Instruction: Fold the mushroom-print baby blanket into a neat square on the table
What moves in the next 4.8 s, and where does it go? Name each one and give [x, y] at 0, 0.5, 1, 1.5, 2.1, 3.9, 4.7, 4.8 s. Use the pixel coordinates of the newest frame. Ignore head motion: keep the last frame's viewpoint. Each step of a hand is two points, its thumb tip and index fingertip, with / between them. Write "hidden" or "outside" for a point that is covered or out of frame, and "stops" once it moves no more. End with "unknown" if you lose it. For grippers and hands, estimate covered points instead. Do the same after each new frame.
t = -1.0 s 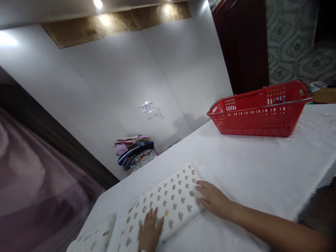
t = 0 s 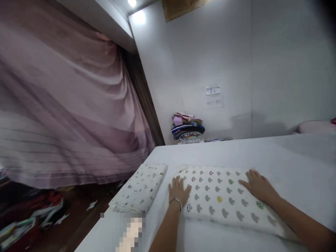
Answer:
white mushroom-print baby blanket: [223, 196] [224, 196] [224, 196] [223, 196] [223, 194] [243, 210] [239, 214] [238, 215]
left hand: [189, 185]/[182, 178] [196, 177]/[189, 170] [191, 175]/[184, 169] unknown
right hand: [241, 181]/[245, 172] [248, 189]/[245, 182] [246, 184]/[242, 178] [241, 175]/[242, 169] [279, 202]/[284, 202] [270, 236]/[259, 218] [203, 239]/[196, 224] [196, 224]/[191, 214]

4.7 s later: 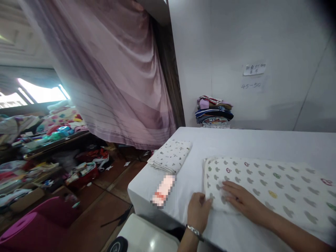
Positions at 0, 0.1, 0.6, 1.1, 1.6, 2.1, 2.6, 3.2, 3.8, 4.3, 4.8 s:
white mushroom-print baby blanket: [270, 189] [270, 190] [265, 188] [264, 186] [263, 187] [269, 186] [271, 188] [264, 186] [257, 183] [258, 184] [260, 184]
left hand: [210, 200]/[207, 201] [210, 198]/[208, 199] [211, 201]/[213, 201] [205, 198]/[208, 202] [205, 199]/[208, 202] [206, 195]/[205, 198] [220, 180]/[211, 171] [234, 187]/[224, 174] [231, 186]/[222, 173] [235, 209]/[241, 195] [223, 201]/[237, 190]
right hand: [228, 198]/[221, 188] [223, 187]/[217, 181] [210, 170]/[204, 168] [209, 165]/[206, 160] [206, 165]/[206, 159] [207, 168]/[208, 160] [219, 176]/[215, 167] [253, 189]/[248, 175] [325, 215]/[318, 196] outside outside

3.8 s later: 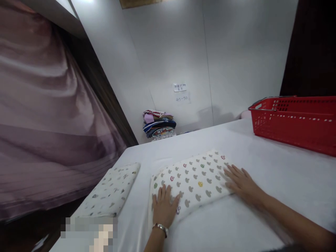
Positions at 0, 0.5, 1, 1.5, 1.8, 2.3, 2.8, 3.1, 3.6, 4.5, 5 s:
white mushroom-print baby blanket: [193, 182] [193, 183] [196, 181] [214, 185] [216, 186] [213, 189] [212, 186] [211, 184] [199, 171] [200, 167] [200, 166]
left hand: [177, 197]/[169, 187] [181, 221]/[183, 202] [172, 219]/[181, 199] [217, 233]/[216, 218] [189, 219]/[187, 202] [171, 188]/[168, 189] [168, 187]/[166, 188] [169, 187]/[166, 187] [164, 177]/[163, 178] [169, 171]/[171, 169] [170, 172]/[173, 171]
right hand: [226, 185]/[222, 172] [244, 189]/[234, 179] [246, 175]/[233, 168] [254, 172]/[245, 163] [234, 208]/[222, 191] [235, 158]/[233, 155] [217, 152]/[218, 149] [218, 150]/[218, 149] [203, 135]/[204, 133] [191, 148]/[189, 150] [190, 147]/[190, 149]

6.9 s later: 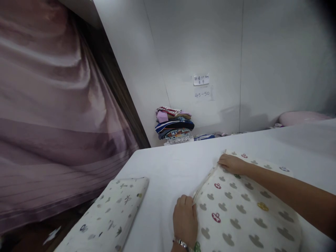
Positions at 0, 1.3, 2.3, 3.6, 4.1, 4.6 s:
white mushroom-print baby blanket: [247, 206] [244, 205] [243, 207] outside outside outside
left hand: [190, 206]/[195, 206] [189, 203]/[191, 207] [189, 205]/[190, 205] outside outside outside
right hand: [222, 165]/[218, 167] [219, 171]/[219, 163] [223, 162]/[223, 156] unknown

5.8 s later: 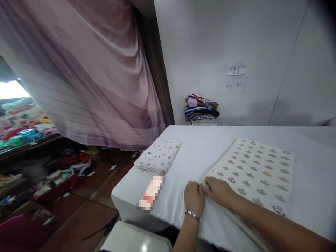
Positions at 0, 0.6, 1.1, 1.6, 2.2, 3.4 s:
left hand: [200, 186]/[201, 191] [202, 186]/[202, 189] [204, 186]/[206, 188] [203, 182]/[205, 189] [202, 183]/[205, 189] [204, 180]/[206, 188]
right hand: [206, 189]/[208, 188] [212, 185]/[210, 187] [213, 187]/[211, 186] [209, 188]/[210, 190] [211, 187]/[212, 189] [208, 186]/[207, 190]

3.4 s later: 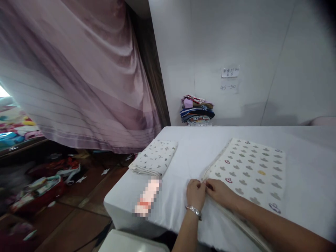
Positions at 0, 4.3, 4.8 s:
white mushroom-print baby blanket: [248, 177] hidden [262, 170]

